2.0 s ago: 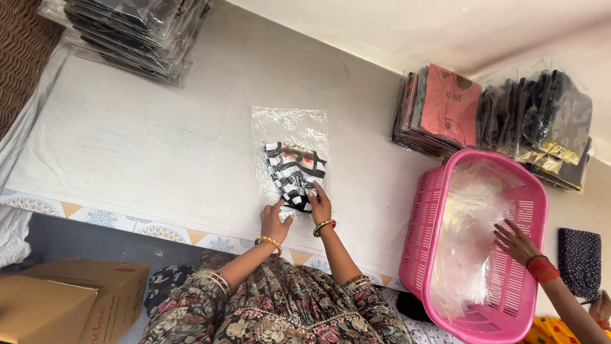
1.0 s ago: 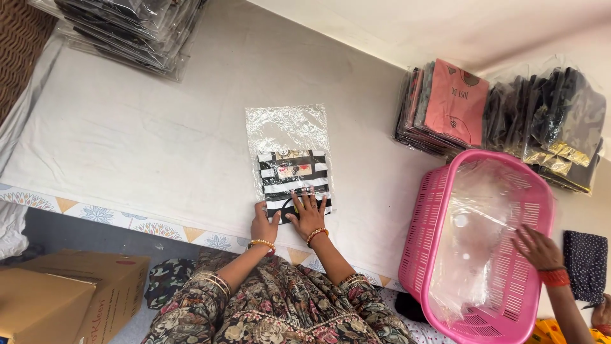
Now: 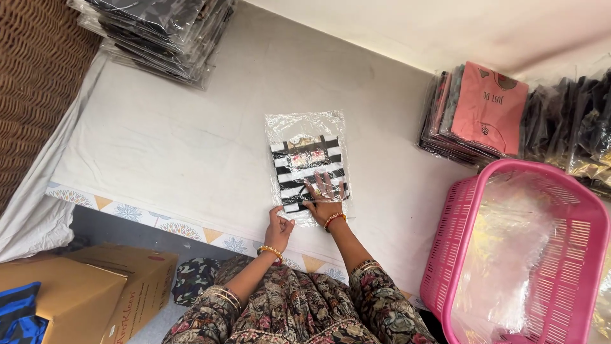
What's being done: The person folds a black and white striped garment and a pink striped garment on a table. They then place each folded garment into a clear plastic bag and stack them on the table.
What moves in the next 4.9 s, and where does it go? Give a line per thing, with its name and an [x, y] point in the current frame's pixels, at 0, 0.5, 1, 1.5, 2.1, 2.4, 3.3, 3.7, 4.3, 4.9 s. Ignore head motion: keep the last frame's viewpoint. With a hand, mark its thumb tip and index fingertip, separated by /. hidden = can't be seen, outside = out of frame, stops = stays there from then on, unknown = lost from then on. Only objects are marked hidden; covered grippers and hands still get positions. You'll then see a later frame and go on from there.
black and white striped garment: [309, 173] [307, 167] [308, 165] [304, 147] [304, 145] [304, 147] [305, 171] [298, 190] stops
clear plastic bag: [307, 167] [304, 166] [305, 164] [306, 161] [307, 161] [308, 164] [307, 172] [300, 190] stops
left hand: [293, 221]/[281, 207] [291, 220]/[279, 207] [290, 219]/[281, 212] [290, 219]/[281, 209] [282, 211]/[281, 213] [278, 183]/[273, 189] [269, 189]/[259, 195] [263, 207]/[249, 195] [303, 188]/[304, 165] [303, 186]/[303, 164]
right hand: [303, 203]/[305, 180] [306, 168]/[313, 144] [287, 192]/[292, 169] [282, 170]/[287, 149] [310, 199]/[311, 187] [352, 176]/[357, 177] [346, 190]/[354, 197] [335, 214]/[341, 208] [305, 190]/[311, 170] [305, 190]/[309, 170]

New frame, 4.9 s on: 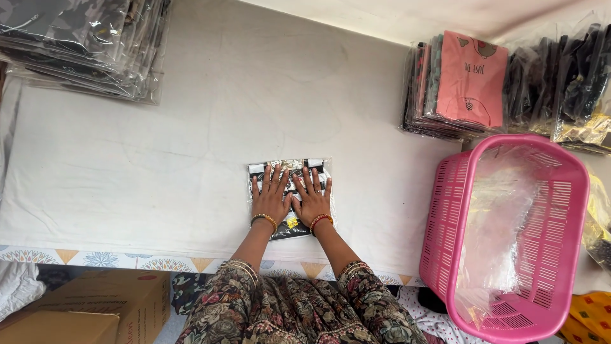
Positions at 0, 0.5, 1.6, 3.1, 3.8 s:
black and white striped garment: [290, 198] [293, 205] [293, 201] [468, 81] [475, 84]
clear plastic bag: [291, 198] [294, 205] [294, 200] [464, 82] [471, 85]
left hand: [290, 193]/[286, 170] [289, 194]/[282, 170] [263, 224]/[254, 219] [427, 93]/[422, 74] [454, 129]/[464, 96]
right hand: [292, 196]/[294, 174] [301, 192]/[310, 167] [324, 221]/[338, 225] [494, 123]/[511, 114] [467, 123]/[485, 98]

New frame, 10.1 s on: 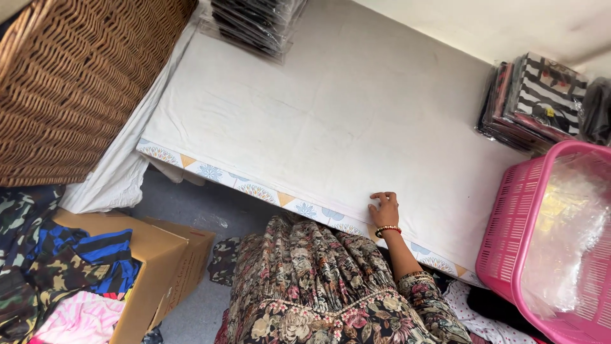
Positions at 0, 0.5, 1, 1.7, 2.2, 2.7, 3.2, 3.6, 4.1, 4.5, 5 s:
pink striped garment: [81, 320] [81, 320] [230, 222] [350, 143] [380, 121] [363, 166] [360, 164] [381, 159] [382, 152] [371, 137] [367, 137]
right hand: [370, 207]/[373, 199] [371, 209]/[371, 205] [375, 213]/[376, 211] [362, 200]/[372, 186] [423, 127]/[426, 113] [425, 206]/[430, 196] [410, 205]/[415, 189] [455, 195]/[459, 188] [471, 151]/[475, 147] [419, 186]/[422, 179] [413, 182]/[426, 171]

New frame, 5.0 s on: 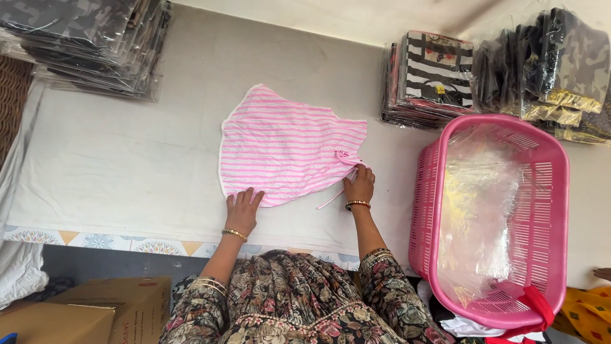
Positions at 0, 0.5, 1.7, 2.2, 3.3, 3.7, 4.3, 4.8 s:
left hand: [247, 211]/[262, 192] [237, 204]/[247, 201] [233, 173]/[233, 169] [291, 202]/[298, 184] [293, 210]/[296, 189] [295, 216]/[302, 194] [256, 204]/[260, 184] [231, 184]/[245, 170]
right hand: [346, 180]/[357, 165] [363, 186]/[364, 181] [361, 191]/[363, 187] [343, 187]/[349, 175] [366, 178]/[369, 172] [393, 152]/[393, 147] [353, 204]/[350, 192] [362, 195]/[360, 190]

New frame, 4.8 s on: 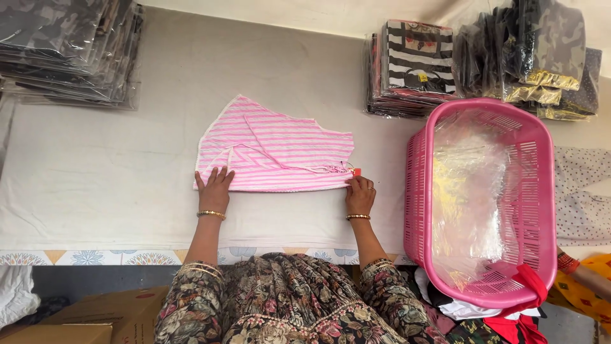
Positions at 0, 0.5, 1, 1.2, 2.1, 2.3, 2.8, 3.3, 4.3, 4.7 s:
pink striped garment: [272, 149] [275, 178] [280, 175] [286, 179] [280, 189] [279, 188] [278, 190] [282, 191] stops
left hand: [218, 187]/[232, 171] [221, 226]/[237, 204] [235, 144]/[223, 118] [241, 142]/[238, 131] [245, 205]/[248, 204] [241, 203]/[244, 202] [272, 185]/[271, 167] [271, 188]/[261, 167] [227, 217]/[210, 213] [235, 221]/[226, 225]
right hand: [350, 186]/[347, 182] [354, 210]/[348, 197] [340, 162]/[340, 144] [349, 162]/[346, 150] [350, 161]/[348, 148] [346, 165]/[346, 146] [273, 185]/[274, 163] [317, 174]/[330, 156] [353, 201]/[359, 203] [353, 199]/[359, 204]

